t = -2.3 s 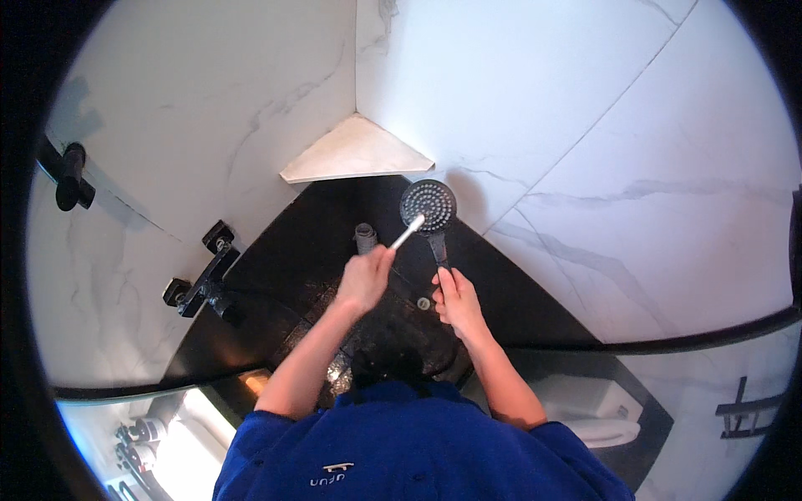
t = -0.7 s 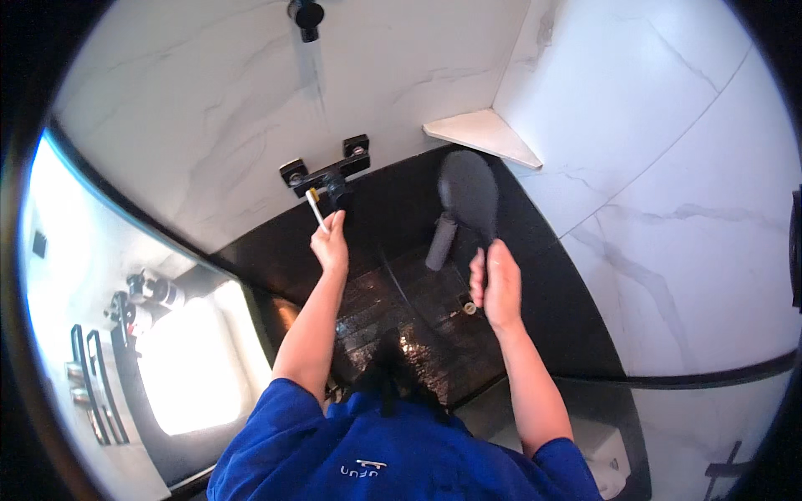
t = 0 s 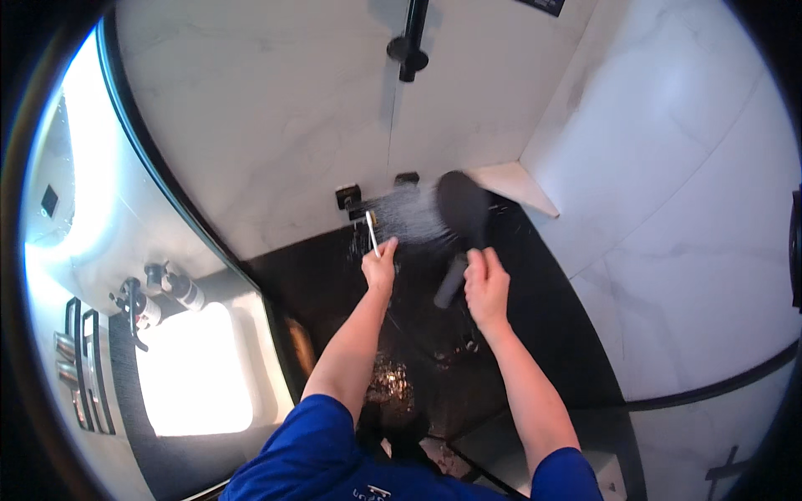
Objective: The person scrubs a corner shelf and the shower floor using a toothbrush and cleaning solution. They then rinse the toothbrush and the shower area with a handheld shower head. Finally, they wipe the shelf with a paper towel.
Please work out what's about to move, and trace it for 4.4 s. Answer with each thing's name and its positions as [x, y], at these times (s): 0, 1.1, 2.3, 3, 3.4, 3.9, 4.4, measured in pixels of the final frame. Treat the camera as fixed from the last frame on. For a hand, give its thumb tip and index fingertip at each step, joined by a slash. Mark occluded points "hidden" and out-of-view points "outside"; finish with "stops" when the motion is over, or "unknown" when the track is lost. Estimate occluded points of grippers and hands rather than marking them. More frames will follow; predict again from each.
white toothbrush: [373, 238] [383, 231] [380, 234] [379, 232] [378, 232] [378, 231] [408, 271]
black handheld shower head: [465, 215] hidden [608, 250] [647, 299] [640, 327] [625, 310] [616, 330]
left hand: [396, 241]/[391, 245] [391, 239]/[393, 244] [392, 240]/[384, 243] [391, 241]/[382, 243] [390, 241]/[382, 243] [390, 241]/[381, 243] [409, 290]/[406, 293]

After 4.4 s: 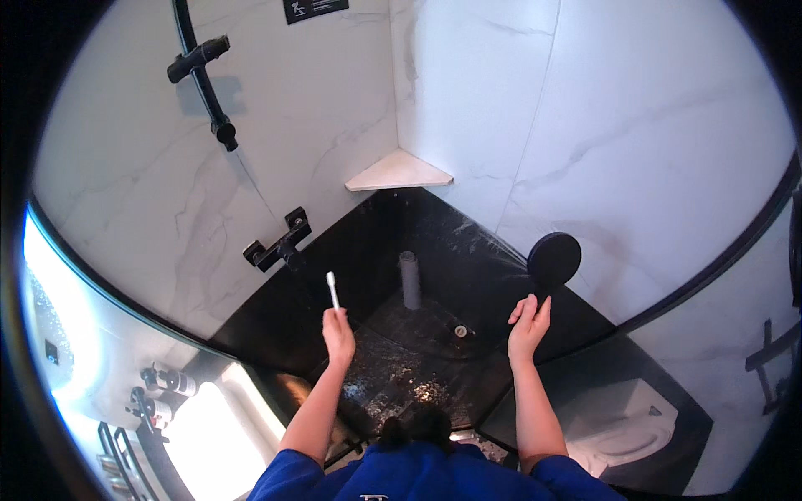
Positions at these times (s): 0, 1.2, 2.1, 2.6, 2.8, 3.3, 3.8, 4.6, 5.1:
white toothbrush: [333, 294] [390, 158] [391, 159] [408, 167] [401, 164] [391, 158] [397, 162] [449, 188] [418, 201]
black handheld shower head: [551, 266] [547, 306] [531, 312] [532, 313] [531, 309] [524, 301] [523, 305] [524, 293] [463, 238]
left hand: [340, 310]/[341, 313] [389, 168]/[389, 169] [386, 169]/[387, 169] [400, 173]/[401, 175] [393, 172]/[395, 173] [388, 166]/[389, 168] [391, 171]/[391, 170] [441, 198]/[445, 190] [423, 212]/[423, 216]
right hand: [529, 296]/[526, 293] [528, 325]/[527, 323] [516, 331]/[517, 328] [516, 332]/[516, 330] [517, 329]/[517, 325] [511, 321]/[510, 322] [510, 324]/[511, 319] [507, 314]/[504, 316] [457, 264]/[457, 264]

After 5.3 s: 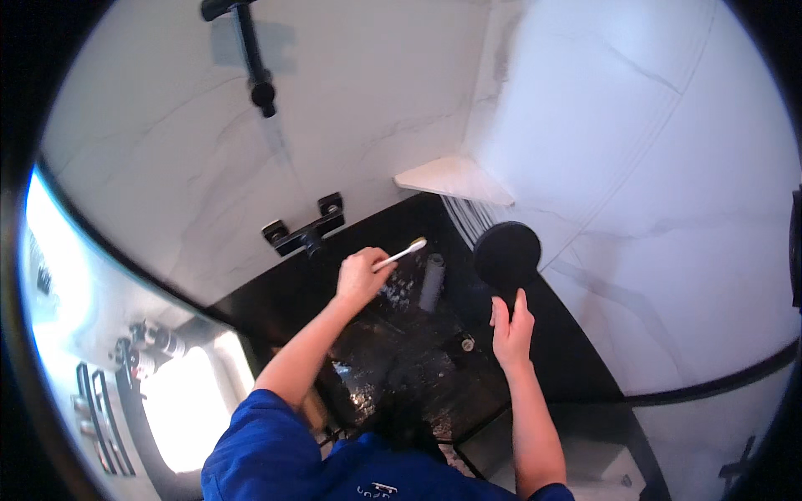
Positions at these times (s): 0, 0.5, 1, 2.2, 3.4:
white toothbrush: [399, 256] [355, 299] [273, 261] [409, 354] outside
black handheld shower head: [508, 263] [275, 240] [267, 242] hidden hidden
left hand: [393, 264]/[386, 263] [342, 301]/[342, 298] [280, 260]/[275, 244] [411, 354]/[395, 346] outside
right hand: [498, 299]/[503, 294] [304, 252]/[305, 233] [307, 256]/[308, 230] outside outside

